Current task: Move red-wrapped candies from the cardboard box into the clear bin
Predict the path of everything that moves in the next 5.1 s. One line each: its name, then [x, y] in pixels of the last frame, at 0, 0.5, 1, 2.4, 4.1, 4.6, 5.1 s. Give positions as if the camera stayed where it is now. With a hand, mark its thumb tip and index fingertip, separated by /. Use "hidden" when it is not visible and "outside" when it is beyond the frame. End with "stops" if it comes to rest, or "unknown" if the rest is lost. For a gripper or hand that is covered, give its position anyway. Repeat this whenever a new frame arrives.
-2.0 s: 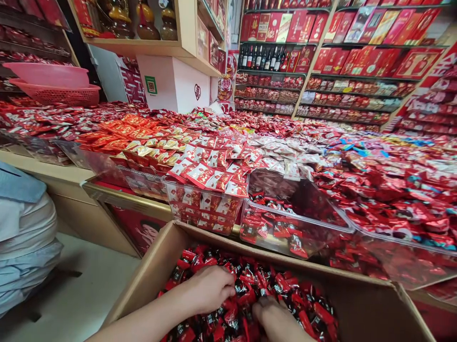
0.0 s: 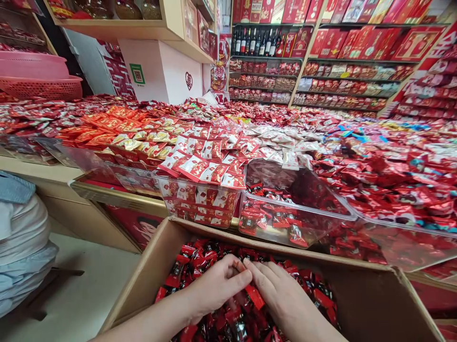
red and black wrapped candies: [252, 291] [257, 267] [328, 200] hidden hidden hidden hidden
left hand: [252, 272]/[249, 275] [251, 279]/[246, 264] [249, 277]/[249, 271] [247, 314]/[256, 307] unknown
right hand: [259, 289]/[242, 261] [272, 268]/[258, 261] [353, 196]/[339, 184] unknown

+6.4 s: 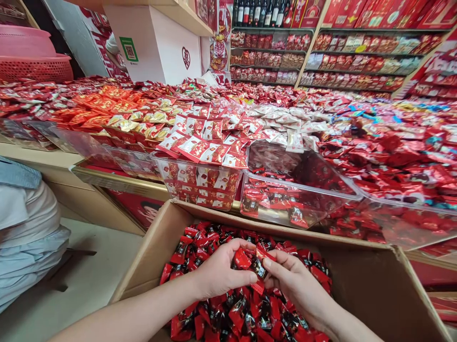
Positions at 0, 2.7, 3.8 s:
red and black wrapped candies: [261, 263] [283, 168] hidden
red and black wrapped candy: [242, 258] [242, 255] [240, 246]
left hand: [258, 279]/[256, 250] [249, 273]/[246, 249] [244, 264]/[243, 236]
right hand: [266, 259]/[264, 264] [287, 179]/[286, 180] [284, 169]/[285, 169]

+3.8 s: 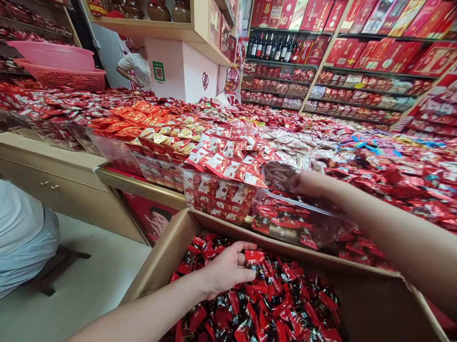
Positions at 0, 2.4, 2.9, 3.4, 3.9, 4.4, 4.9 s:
red and black wrapped candies: hidden hidden hidden hidden [262, 270] [266, 272] [309, 170]
right hand: [296, 188]/[297, 188] [266, 201]/[267, 200] [269, 183]/[271, 184] [267, 322]/[255, 304] [271, 269]/[268, 275] [270, 277]/[268, 269] [314, 184]/[317, 177]

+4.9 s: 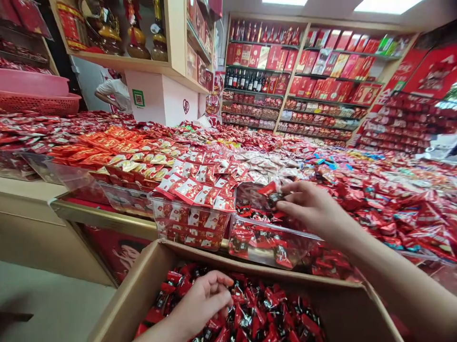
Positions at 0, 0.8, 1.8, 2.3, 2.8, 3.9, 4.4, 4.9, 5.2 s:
left hand: [231, 291]/[232, 285] outside/[241, 336] outside outside outside outside outside outside outside
right hand: [277, 208]/[280, 200] [262, 234]/[267, 234] [260, 251]/[268, 257] [258, 240]/[269, 246] unknown

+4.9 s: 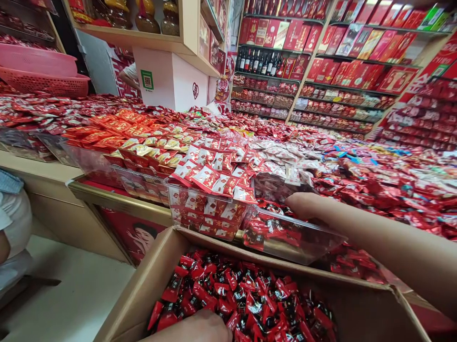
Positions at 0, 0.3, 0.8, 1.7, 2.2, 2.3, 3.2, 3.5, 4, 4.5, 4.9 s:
red and black wrapped candies: hidden hidden hidden [265, 299] [319, 209] [284, 197] hidden hidden hidden hidden hidden
left hand: outside outside outside [255, 281]/[257, 289] [249, 278]/[248, 279] [251, 293]/[249, 290] [248, 310]/[251, 304] [248, 318]/[254, 312] [249, 320]/[253, 314] [249, 324]/[253, 319] [248, 328]/[253, 322]
right hand: [299, 217]/[290, 215] [295, 219]/[287, 218] [288, 200]/[289, 200] [271, 309]/[266, 300] [313, 234]/[305, 221] [291, 206]/[290, 202] [285, 219]/[286, 219] [296, 237]/[296, 239] [296, 233]/[289, 234] [300, 230]/[293, 235] [292, 232]/[284, 235]

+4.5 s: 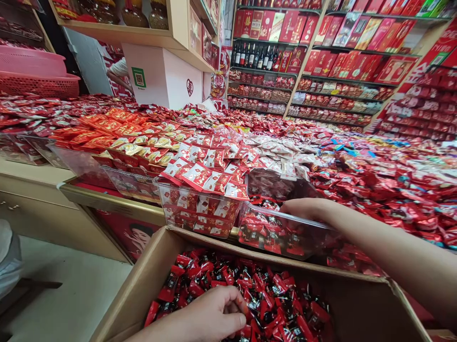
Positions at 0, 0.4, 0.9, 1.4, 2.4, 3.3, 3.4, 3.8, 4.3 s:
left hand: [242, 323]/[248, 317] [242, 327]/[248, 320] [243, 330]/[246, 322] [240, 336]/[246, 331] outside outside outside unknown
right hand: [295, 226]/[288, 231] [287, 228]/[278, 231] [285, 240]/[273, 230] [288, 244]/[276, 236] [287, 218]/[282, 217] [276, 235]/[274, 225] [277, 234]/[274, 224] [274, 218]/[278, 213] [280, 227]/[282, 221]

